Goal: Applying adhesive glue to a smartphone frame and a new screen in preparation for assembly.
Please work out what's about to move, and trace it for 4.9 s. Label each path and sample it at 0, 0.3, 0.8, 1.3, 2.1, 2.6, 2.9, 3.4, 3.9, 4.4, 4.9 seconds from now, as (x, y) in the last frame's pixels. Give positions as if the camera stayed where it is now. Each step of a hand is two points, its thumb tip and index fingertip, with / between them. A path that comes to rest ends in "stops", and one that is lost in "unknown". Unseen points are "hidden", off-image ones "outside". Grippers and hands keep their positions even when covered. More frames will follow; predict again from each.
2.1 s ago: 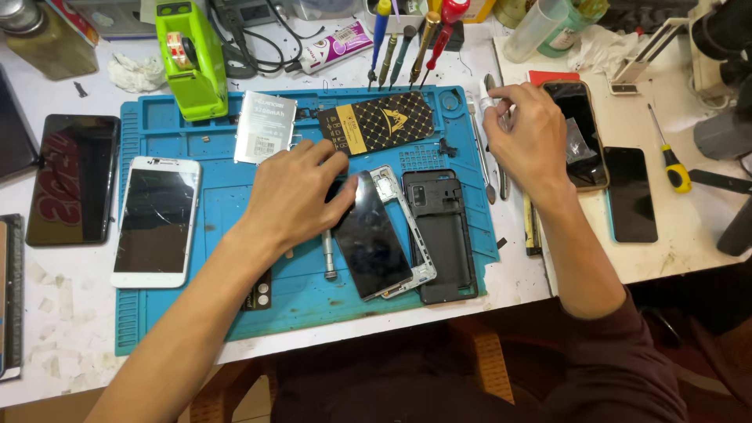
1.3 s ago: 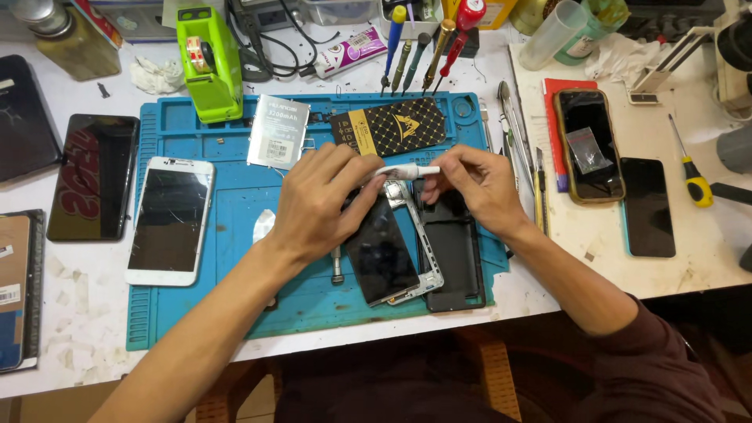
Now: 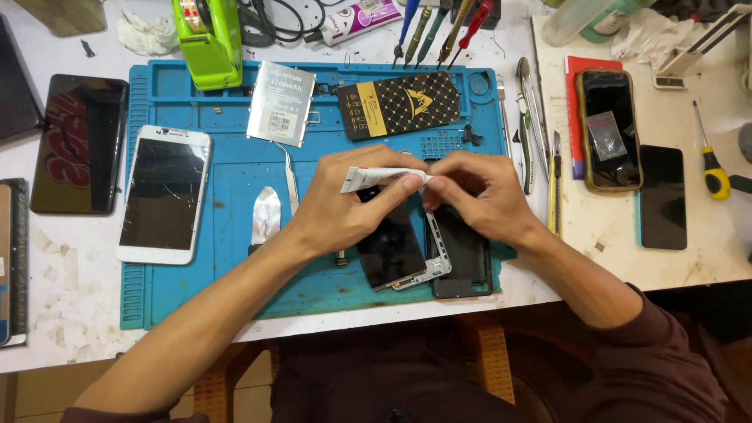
white glue tube: (378, 177) (376, 174) (347, 145) (347, 146) (361, 151) (366, 152) (362, 142) (365, 157) (367, 163) stops
small white glue cap: (431, 180) (432, 176) (458, 124) (491, 103) (487, 123) (485, 135) stops
silver phone frame: (435, 235) (435, 235) (435, 235) (435, 235) (435, 235) (432, 192) (438, 189) (447, 186) (438, 174) stops
black replacement phone screen: (388, 235) (388, 235) (388, 235) (388, 235) (388, 235) (385, 222) (388, 218) (390, 214) stops
left hand: (420, 175)/(430, 167) (416, 172)/(427, 163) (388, 142)/(398, 135) (386, 138)/(395, 134) (397, 149)/(396, 134) (389, 150)/(394, 141) (386, 138)/(394, 128) (388, 144)/(396, 129) (393, 152)/(400, 145) stops
right hand: (429, 175)/(425, 191) (422, 182)/(418, 176) (458, 130)/(453, 125) (484, 111)/(489, 93) (427, 169)/(434, 145) (415, 185)/(428, 178) (414, 186)/(426, 180) (424, 182)/(425, 170) (424, 185)/(417, 158) stops

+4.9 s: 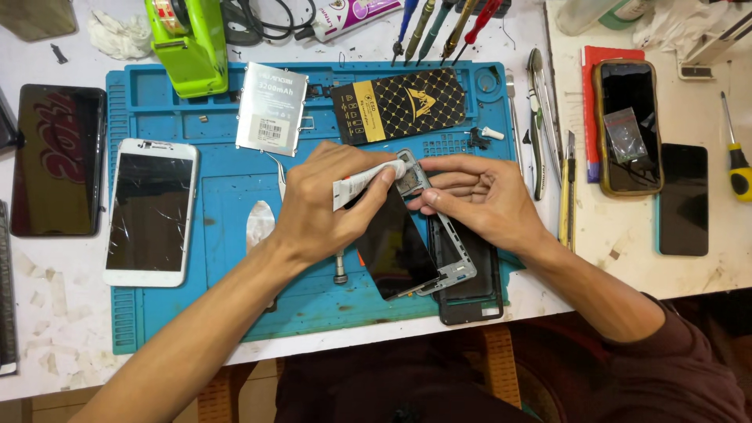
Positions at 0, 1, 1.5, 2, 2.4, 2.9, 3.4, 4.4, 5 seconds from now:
white glue tube: (367, 182) (367, 181) (362, 177) (359, 179) (357, 179) (355, 177) (355, 175) stops
silver phone frame: (443, 222) (447, 223) (446, 220) (433, 216) (428, 215) (429, 216) (430, 216) (436, 216) (441, 217)
black replacement phone screen: (392, 240) (397, 239) (394, 235) (385, 235) (377, 234) (377, 234) (380, 234) (385, 232) (389, 236)
left hand: (389, 169)/(399, 163) (385, 165)/(398, 161) (382, 161)/(395, 157) (382, 167)/(386, 158) (377, 166)/(383, 163) (375, 163)/(380, 158) (377, 162)/(381, 154) (376, 159)/(380, 148) (378, 158)/(382, 147)

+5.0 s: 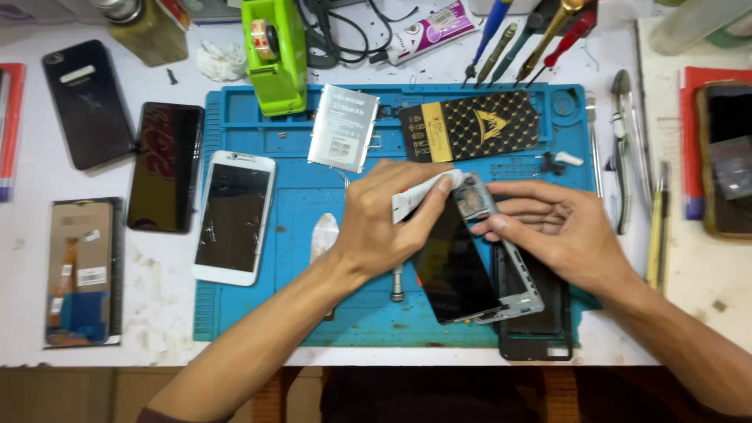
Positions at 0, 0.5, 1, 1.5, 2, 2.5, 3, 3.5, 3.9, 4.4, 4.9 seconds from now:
black replacement phone screen: (451, 261) (468, 258) (466, 254) (460, 253) (450, 254) (443, 256) stops
left hand: (447, 182)/(451, 172) (452, 181)/(459, 172) (451, 179)/(458, 170) (446, 177)/(451, 171) (446, 182)/(450, 172) (441, 182)/(443, 173) (439, 183)/(444, 174) (436, 180)/(439, 174) (437, 181)/(440, 174) (434, 179)/(438, 177) (433, 179)/(437, 181)

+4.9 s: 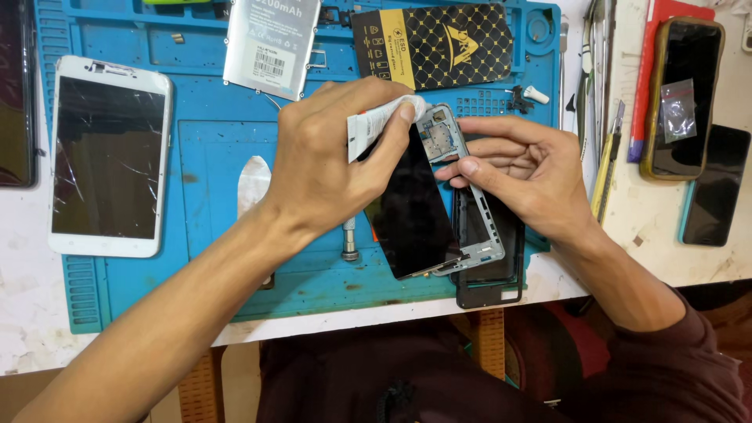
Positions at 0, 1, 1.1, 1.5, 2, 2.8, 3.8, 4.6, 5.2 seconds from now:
white glue tube: (382, 122) (378, 121) (379, 121) (375, 120) (374, 121) (371, 120) (394, 137) (402, 148) (400, 149)
left hand: (408, 105)/(411, 108) (405, 103)/(406, 108) (404, 102)/(402, 112) (400, 101)/(396, 114) (400, 103)/(397, 114) (396, 102)/(385, 123) (424, 122)/(431, 113) (433, 131)/(437, 126) (429, 129)/(434, 123)

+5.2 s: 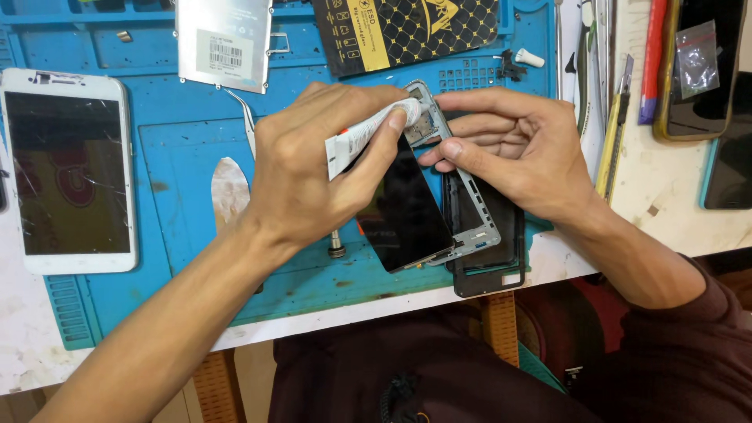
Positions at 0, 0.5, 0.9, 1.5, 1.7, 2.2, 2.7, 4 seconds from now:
white glue tube: (369, 135) (369, 134) (369, 135) (372, 139) (371, 139) (374, 143) (378, 147) (387, 159)
left hand: (399, 110)/(404, 102) (401, 111)/(406, 104) (402, 113)/(407, 102) (406, 115)/(413, 106) (406, 116)/(410, 105) (408, 120)/(415, 109) (409, 122)/(415, 112) (416, 134)/(424, 128)
right hand: (438, 151)/(433, 105) (438, 150)/(432, 103) (437, 155)/(432, 104) (451, 136)/(432, 101) (454, 130)/(431, 101) (457, 127)/(433, 101) (451, 136)/(432, 103) (453, 135)/(431, 104)

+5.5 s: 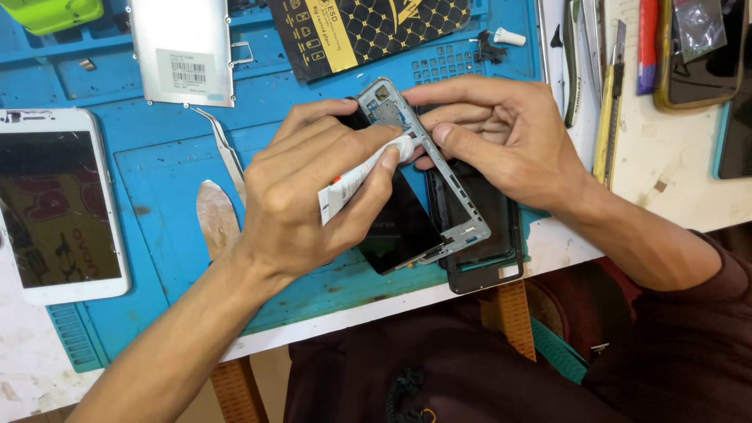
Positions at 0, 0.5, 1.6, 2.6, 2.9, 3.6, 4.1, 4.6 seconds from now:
white glue tube: (363, 176) (370, 184) (380, 191) (393, 195) (402, 203) (407, 209) (409, 209) (413, 215)
black replacement phone screen: (392, 211) (397, 214) (403, 215) (425, 212) (433, 217) (439, 224) stops
left hand: (398, 149)/(402, 143) (403, 154)/(408, 146) (412, 164)/(419, 153) (430, 168)/(444, 154) (434, 174)/(449, 158) (441, 185)/(456, 170) (442, 182)/(457, 171) (444, 188)/(455, 176)
right hand: (427, 131)/(406, 100) (433, 131)/(407, 100) (441, 131)/(405, 95) (447, 124)/(405, 91) stops

